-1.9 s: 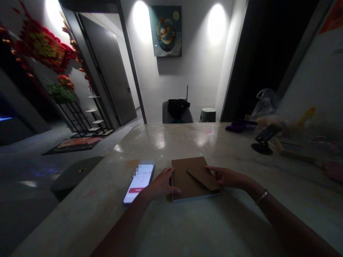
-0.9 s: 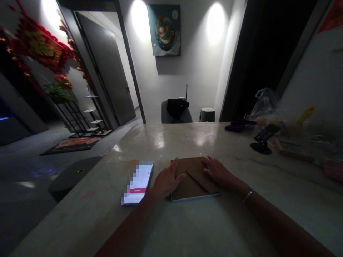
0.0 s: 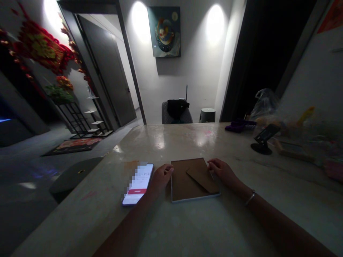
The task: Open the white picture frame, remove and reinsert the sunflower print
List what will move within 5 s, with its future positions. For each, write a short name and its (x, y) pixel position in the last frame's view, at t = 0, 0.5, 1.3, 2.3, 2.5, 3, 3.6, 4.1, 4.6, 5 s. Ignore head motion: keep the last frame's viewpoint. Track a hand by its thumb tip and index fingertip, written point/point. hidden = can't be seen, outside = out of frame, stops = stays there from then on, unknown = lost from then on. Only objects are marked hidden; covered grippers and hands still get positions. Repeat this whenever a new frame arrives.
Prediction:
white picture frame: (193, 179) (193, 179) (194, 181) (192, 162) (189, 164) (200, 172) (197, 175) (196, 177) (196, 181) (196, 180)
brown backing board with stand: (193, 178) (193, 178) (194, 180) (195, 164) (194, 165) hidden hidden hidden hidden hidden
sunflower print: hidden hidden hidden hidden hidden (200, 172) (197, 175) (196, 177) (196, 181) (197, 180)
left hand: (173, 168)/(174, 167) (171, 166)/(165, 150) (173, 176)/(176, 159) (173, 169)/(173, 163) unknown
right hand: (210, 163)/(207, 164) (214, 160)/(214, 147) (209, 171)/(204, 158) (203, 168)/(200, 160) (200, 173)/(197, 161) (200, 177)/(192, 172) (211, 160)/(203, 171) (209, 165)/(209, 173) (210, 173)/(214, 176) (212, 161)/(214, 177)

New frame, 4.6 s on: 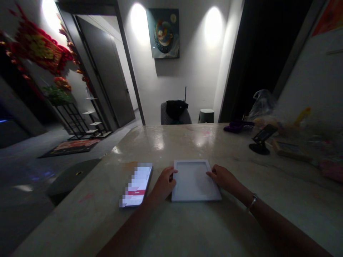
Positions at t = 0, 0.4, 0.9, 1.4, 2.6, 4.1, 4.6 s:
white picture frame: (195, 180) (195, 179) (194, 180) (192, 179) (193, 167) (190, 176) (189, 185)
brown backing board with stand: hidden hidden hidden hidden hidden (190, 174) (189, 183)
sunflower print: (195, 180) (195, 179) (194, 180) (192, 179) (191, 167) hidden hidden
left hand: (173, 180)/(178, 172) (172, 165)/(175, 179) (175, 165)/(176, 180) (172, 169)/(173, 171) (187, 177)/(188, 168) (171, 165)/(179, 167) (169, 163)/(170, 161)
right hand: (208, 172)/(212, 175) (209, 160)/(212, 176) (208, 163)/(210, 180) (208, 166)/(209, 170) (206, 166)/(195, 161) (200, 183)/(192, 172) (200, 192)/(192, 179)

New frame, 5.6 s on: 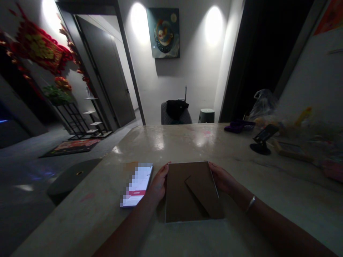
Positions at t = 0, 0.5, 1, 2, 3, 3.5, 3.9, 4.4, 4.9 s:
white picture frame: (191, 191) (191, 191) (191, 191) (190, 173) (192, 174) stops
brown backing board with stand: (191, 190) (192, 190) (191, 191) (190, 170) (192, 169) (194, 168) (194, 168) (193, 170) (194, 171)
left hand: (170, 166)/(172, 163) (170, 167)/(173, 165) (170, 166)/(175, 166) (172, 168)/(176, 166) (172, 170)/(178, 168) (174, 169)/(180, 166) (173, 169)/(180, 167) (175, 172)/(180, 168) (178, 172)/(182, 170)
right hand: (207, 164)/(203, 165) (207, 165)/(203, 159) (205, 168)/(203, 161) (205, 168)/(199, 170) (209, 166)/(204, 168) (211, 166)/(206, 167) (211, 166)/(205, 168) (207, 166)/(204, 167) (202, 178)/(200, 166)

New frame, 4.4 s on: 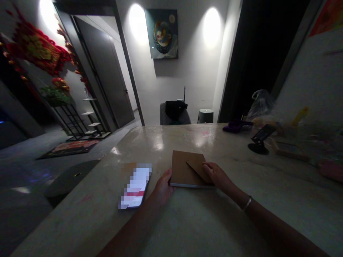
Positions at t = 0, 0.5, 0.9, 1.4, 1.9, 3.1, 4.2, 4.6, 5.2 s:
brown backing board with stand: (191, 168) (192, 169) (190, 164) (199, 156) (213, 150) (226, 163) stops
sunflower print: hidden hidden (187, 179) (190, 170) (189, 171) (185, 172) (191, 172) (194, 172) (191, 170)
left hand: (173, 170)/(178, 167) (176, 171)/(180, 168) (177, 171)/(181, 169) (175, 172)/(173, 166) (174, 177)/(173, 166) (169, 176)/(169, 167) (177, 171)/(182, 170) (181, 172)/(182, 170) (181, 179)/(178, 170)
right hand: (204, 165)/(201, 165) (200, 176)/(197, 165) (202, 171)/(198, 164) (208, 163)/(204, 160) (218, 157)/(214, 154) (224, 163)/(219, 159) (193, 191)/(189, 173) (189, 194)/(187, 171) (195, 180)/(190, 178)

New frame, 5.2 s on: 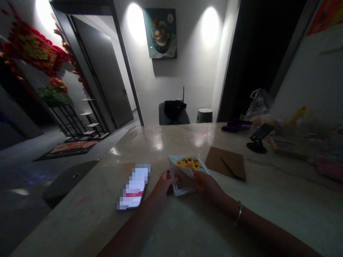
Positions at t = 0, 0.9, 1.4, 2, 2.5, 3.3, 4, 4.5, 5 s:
white picture frame: (190, 175) (189, 177) (188, 178) (189, 178) (188, 178) (188, 179) (189, 179) (190, 185) (190, 186)
sunflower print: (189, 170) (196, 157) (192, 175) (190, 172) (187, 176) (188, 178) (189, 179) (190, 184) (187, 188)
left hand: (179, 179)/(176, 170) (178, 180)/(175, 174) (178, 177)/(175, 172) (175, 176)/(175, 171) (174, 177)/(174, 171) (174, 179)/(173, 171) (170, 179)/(172, 172) (170, 183)/(170, 177) (177, 180)/(177, 171)
right hand: (192, 180)/(188, 178) (208, 161)/(206, 156) (206, 166)/(205, 163) (206, 171)/(204, 167) (204, 180)/(202, 178) (204, 172)/(205, 173) (207, 179)/(207, 179) (209, 177)/(203, 171) (201, 177)/(197, 166)

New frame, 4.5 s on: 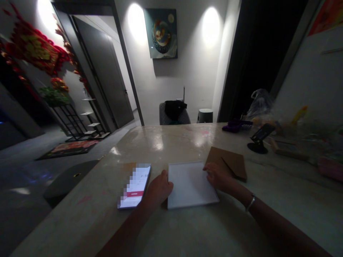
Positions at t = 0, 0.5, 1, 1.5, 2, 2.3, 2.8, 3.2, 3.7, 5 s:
brown backing board with stand: (226, 163) (226, 163) (226, 163) (225, 164) (202, 168) (194, 179) (190, 184) stops
left hand: (170, 183)/(170, 177) (177, 180)/(178, 171) (170, 174)/(169, 166) (170, 180)/(168, 172) (169, 178)/(170, 172) (168, 177)/(170, 175) (170, 176)/(172, 173) (172, 177)/(173, 172) (171, 178)/(173, 171) (172, 180)/(176, 169)
right hand: (209, 177)/(204, 171) (201, 177)/(197, 166) (215, 165)/(218, 155) (226, 165)/(226, 157) (208, 169)/(203, 164) (199, 180)/(194, 174) (195, 184)/(190, 178) (196, 185)/(189, 178) (195, 185)/(189, 180) (205, 173)/(202, 164)

